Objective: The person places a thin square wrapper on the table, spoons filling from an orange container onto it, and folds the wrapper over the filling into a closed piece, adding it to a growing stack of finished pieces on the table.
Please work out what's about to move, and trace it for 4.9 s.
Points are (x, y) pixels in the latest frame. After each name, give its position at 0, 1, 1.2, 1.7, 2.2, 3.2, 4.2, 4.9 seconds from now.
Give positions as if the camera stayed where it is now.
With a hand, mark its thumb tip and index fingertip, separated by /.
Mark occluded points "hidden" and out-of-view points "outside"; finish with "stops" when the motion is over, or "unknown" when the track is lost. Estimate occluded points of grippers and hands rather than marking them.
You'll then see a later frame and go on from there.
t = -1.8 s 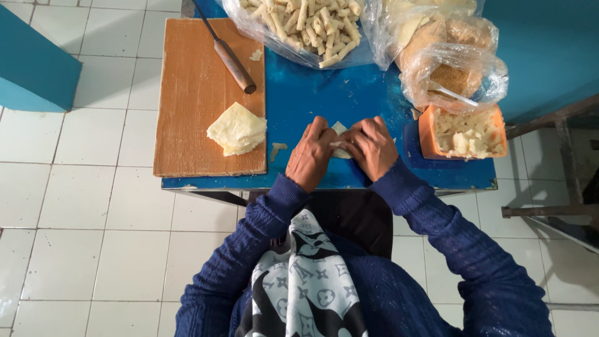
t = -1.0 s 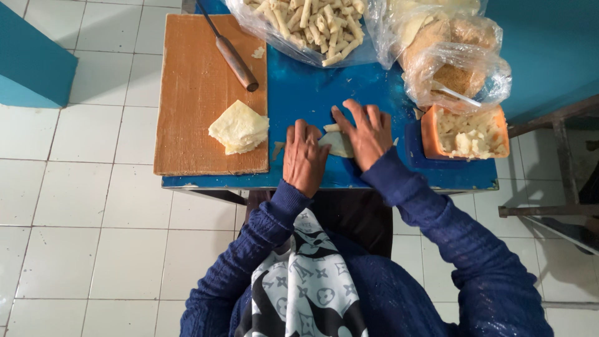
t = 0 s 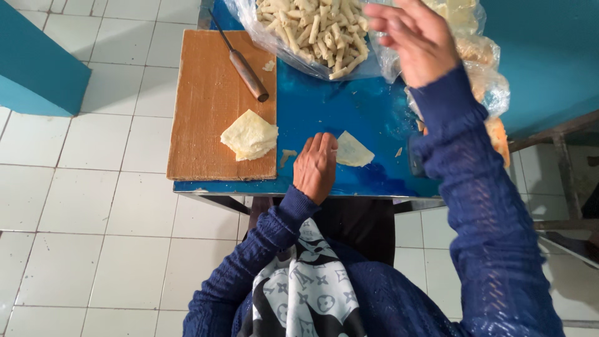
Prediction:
white plastic spoon: (453, 107) (446, 106) (453, 98) (384, 135) (359, 163) (469, 111) stops
left hand: (332, 150)/(332, 146) (328, 163)/(326, 150) (325, 163)/(323, 147) (324, 165)/(320, 147) (334, 163)/(330, 147) (337, 174)/(337, 154) (339, 172)/(340, 159) (334, 161)/(338, 157)
right hand: (395, 25)/outside (460, 104)/(460, 105) (473, 102)/(472, 100) (408, 141)/(404, 136) (383, 170)/(373, 162) (413, 143)/(411, 133) (364, 158)/(367, 152) (352, 159)/(351, 154)

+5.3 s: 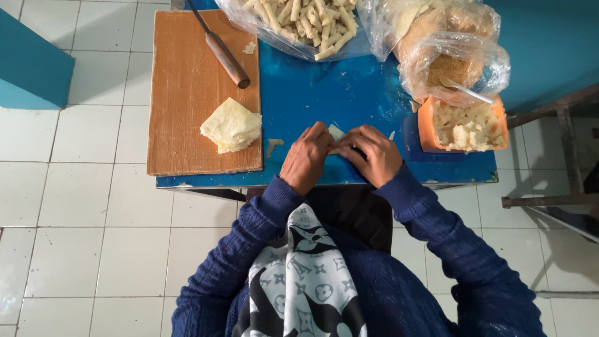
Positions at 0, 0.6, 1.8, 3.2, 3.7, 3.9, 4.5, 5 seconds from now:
stack of pastry wrappers: (230, 124) (230, 124) (230, 124) (224, 121) (228, 118) (229, 114) (233, 114) (233, 112)
left hand: (332, 148)/(332, 144) (336, 148)/(332, 143) (329, 139)/(328, 129) (225, 125)/(212, 116) (234, 127)/(215, 105) (239, 123)/(221, 103) (240, 120)/(217, 94) (240, 120)/(220, 94)
right hand: (342, 148)/(343, 143) (341, 143)/(343, 140) (346, 135)/(340, 127) (244, 129)/(232, 112) (243, 117)/(239, 114) (246, 114)/(244, 112) (252, 114)/(249, 112) (253, 112)/(247, 112)

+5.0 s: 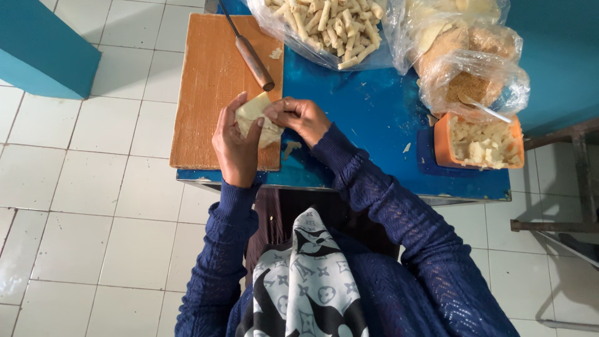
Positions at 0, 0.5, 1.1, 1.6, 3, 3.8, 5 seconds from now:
stack of pastry wrappers: (254, 113) (252, 113) (253, 112) (255, 110) (267, 100) (310, 127) (314, 140)
left hand: (260, 121)/(244, 95) (251, 127)/(235, 91) (253, 126)/(237, 92) (253, 121)/(241, 110) (270, 107)/(259, 97) (311, 137)/(304, 124) (306, 137)/(303, 135)
right hand: (272, 115)/(266, 114) (262, 126)/(264, 117) (263, 121)/(265, 117) (265, 125)/(266, 115) (283, 104)/(281, 105) (316, 135)/(322, 128) (337, 135)/(335, 134)

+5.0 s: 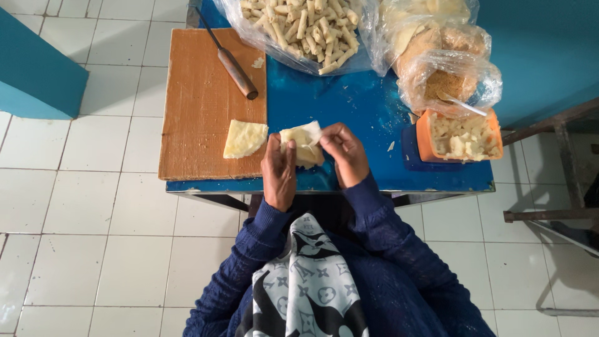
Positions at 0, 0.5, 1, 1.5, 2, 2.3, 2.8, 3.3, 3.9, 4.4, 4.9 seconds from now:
stack of pastry wrappers: (301, 144) (304, 143) (298, 146) (305, 148) (311, 148) (315, 148) (313, 152) (308, 146) (314, 144) (319, 152) (321, 153)
thin pastry wrapper: (313, 132) (332, 140) (349, 101) (339, 111) stops
thin pastry wrapper: hidden hidden hidden hidden hidden hidden (353, 132) (344, 121) stops
left hand: (293, 142)/(290, 140) (293, 144)/(292, 142) (287, 146)/(287, 147) (293, 148)/(294, 148) (297, 142)/(302, 143) (306, 142)/(303, 148) (304, 146)/(303, 145) (293, 149)/(300, 137) (312, 149)/(312, 139) (325, 155)/(316, 146) (325, 156)/(318, 145)
right hand: (324, 138)/(322, 137) (344, 134)/(338, 122) (355, 102)/(354, 85) (359, 123)/(358, 117) (354, 119)/(356, 118) (333, 150)/(340, 135) (370, 120)/(369, 117) (351, 134)/(347, 130) (319, 153)/(324, 145) (335, 151)/(331, 149) (334, 157)/(337, 157)

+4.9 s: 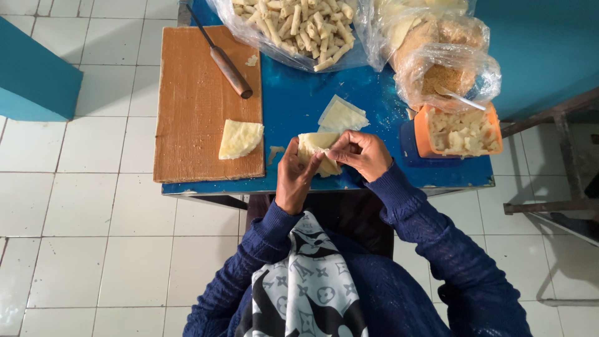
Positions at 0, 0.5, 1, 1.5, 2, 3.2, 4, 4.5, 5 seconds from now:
stack of pastry wrappers: (318, 150) (319, 149) (318, 148) (314, 150) (310, 157) (312, 153) (306, 153) (313, 148) (318, 149)
thin pastry wrapper: hidden hidden hidden (319, 142) (343, 147) (342, 121) stops
left hand: (322, 153)/(316, 141) (323, 155)/(317, 140) (318, 156)/(316, 143) (316, 156)/(307, 141) (309, 156)/(302, 149) (321, 150)/(304, 152) (288, 147)/(301, 140) (297, 150)/(304, 138) (315, 153)/(309, 149)
right hand: (331, 154)/(334, 153) (334, 152)/(332, 152) (333, 153)/(334, 155) (325, 163)/(332, 141) (356, 135)/(352, 134) (320, 158)/(329, 149) (352, 127)/(352, 124) (341, 149)/(343, 138) (321, 153)/(327, 147)

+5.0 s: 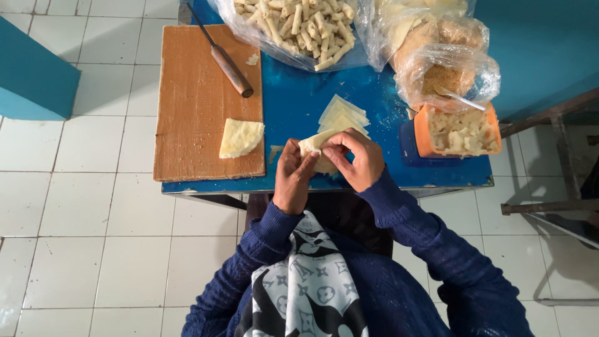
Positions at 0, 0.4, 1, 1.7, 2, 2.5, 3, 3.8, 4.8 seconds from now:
stack of pastry wrappers: (318, 148) (319, 155) (308, 149) (318, 146) (322, 148) (323, 149) (320, 155) (322, 157) (307, 155)
thin pastry wrapper: hidden (334, 138) (341, 136) (348, 132) stops
left hand: (315, 152)/(309, 148) (312, 149)/(309, 150) (296, 150)/(300, 142) (316, 152)/(312, 150) (317, 153)/(314, 150) (320, 153)/(317, 148) (321, 154)/(316, 150) (320, 155)/(315, 152) (299, 155)/(295, 150)
right hand: (321, 152)/(328, 146) (343, 142)/(341, 139) (357, 135)/(353, 132) (323, 156)/(330, 149) (330, 155)/(334, 150) (332, 151)/(334, 146) (346, 145)/(341, 146) (347, 150)/(344, 147) (345, 159)/(343, 153)

